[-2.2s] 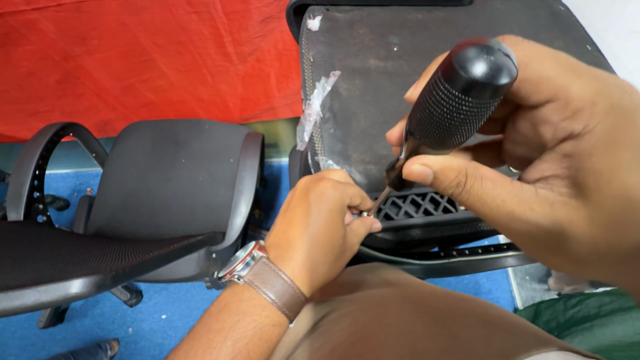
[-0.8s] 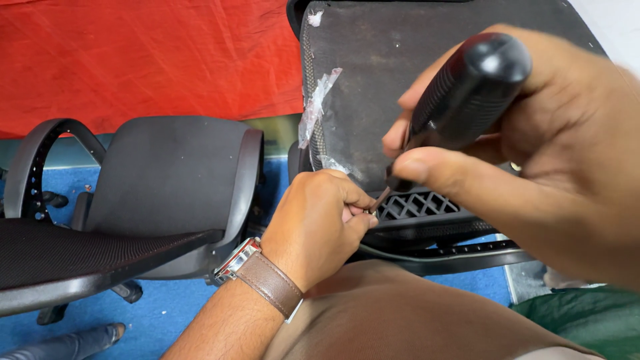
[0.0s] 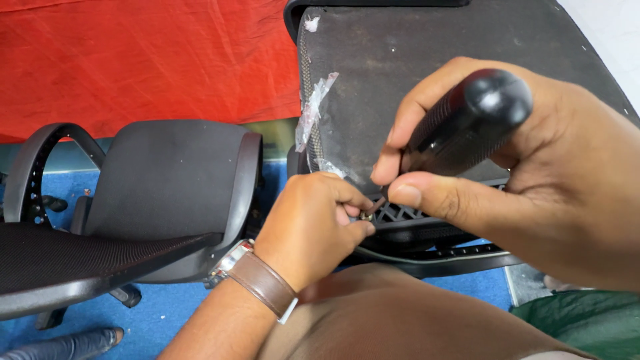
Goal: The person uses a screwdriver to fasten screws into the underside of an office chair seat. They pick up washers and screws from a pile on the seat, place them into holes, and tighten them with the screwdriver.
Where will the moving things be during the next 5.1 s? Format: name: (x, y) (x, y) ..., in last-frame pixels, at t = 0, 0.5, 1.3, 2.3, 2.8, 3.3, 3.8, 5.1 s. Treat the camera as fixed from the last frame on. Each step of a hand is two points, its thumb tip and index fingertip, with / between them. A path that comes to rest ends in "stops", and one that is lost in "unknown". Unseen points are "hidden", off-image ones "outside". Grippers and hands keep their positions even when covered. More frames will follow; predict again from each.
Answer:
black-handled screwdriver: (450, 136) (449, 129) (429, 132) (433, 119) (433, 126) (440, 124) (447, 141) (419, 148)
left hand: (370, 229)/(369, 209) (385, 223)/(375, 200) (374, 211)/(383, 202) (374, 215)/(379, 205) (376, 211)/(381, 206) (393, 203)/(391, 196) (381, 208)/(387, 202) (377, 214)/(395, 200)
right hand: (415, 187)/(406, 148) (387, 169)/(418, 134) (389, 199)/(406, 131) (389, 172)/(419, 116) (389, 183)/(431, 108) (410, 186)/(415, 96) (403, 199)/(401, 100) (403, 207)/(387, 84)

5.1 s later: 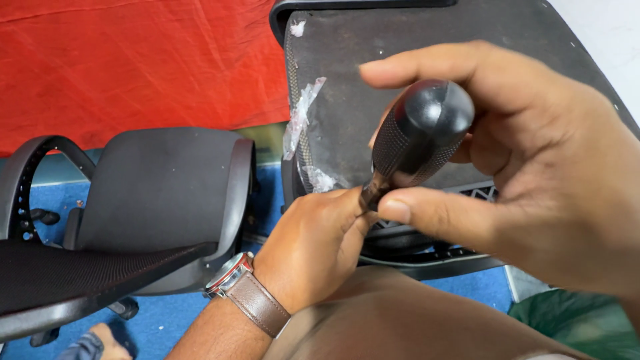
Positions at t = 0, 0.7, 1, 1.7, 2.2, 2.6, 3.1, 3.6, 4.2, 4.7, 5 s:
black-handled screwdriver: (410, 148) (412, 144) (418, 160) (418, 148) (443, 144) (407, 123) (397, 134) (398, 137) (398, 141) (388, 148) (390, 146)
left hand: (371, 216)/(388, 201) (378, 216)/(392, 203) (371, 221)/(386, 207) (379, 214)/(381, 193) (381, 212)/(384, 203) (380, 206)/(389, 196) (373, 213)/(378, 205) (370, 213)/(377, 206) (367, 217)/(375, 210) (360, 218)/(372, 213) (360, 217)/(371, 213)
right hand: (394, 210)/(373, 85) (400, 197)/(388, 97) (387, 222)/(407, 127) (379, 210)/(411, 133) (394, 198)/(387, 133) (420, 166)/(379, 77) (408, 178)/(373, 103) (358, 184)/(397, 120) (385, 201)/(366, 127) (391, 198)/(363, 122) (351, 194)/(386, 139)

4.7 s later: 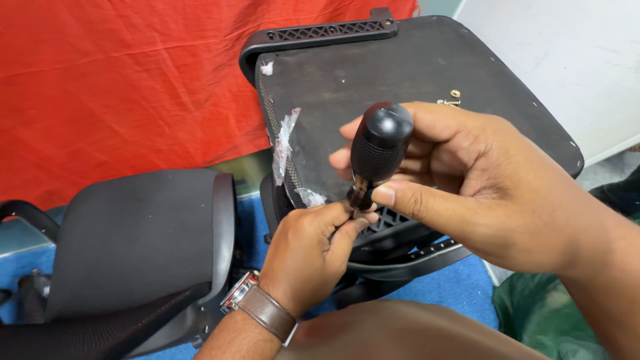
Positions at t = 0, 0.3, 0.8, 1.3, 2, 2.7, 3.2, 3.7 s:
black-handled screwdriver: (376, 156) (378, 154) (394, 138) (380, 157) (369, 170) (381, 168) (383, 157) (388, 160)
left hand: (361, 221)/(370, 215) (361, 220)/(369, 215) (363, 220)/(362, 207) (360, 229)/(362, 216) (356, 232)/(363, 221) (357, 237)/(361, 224) (361, 233)/(362, 220) (369, 230)/(367, 219)
right hand: (391, 195)/(356, 138) (357, 199)/(377, 149) (382, 201)/(370, 130) (379, 203)/(379, 158) (391, 202)/(365, 153) (382, 211)/(387, 162) (407, 192)/(372, 139) (409, 198)/(382, 150)

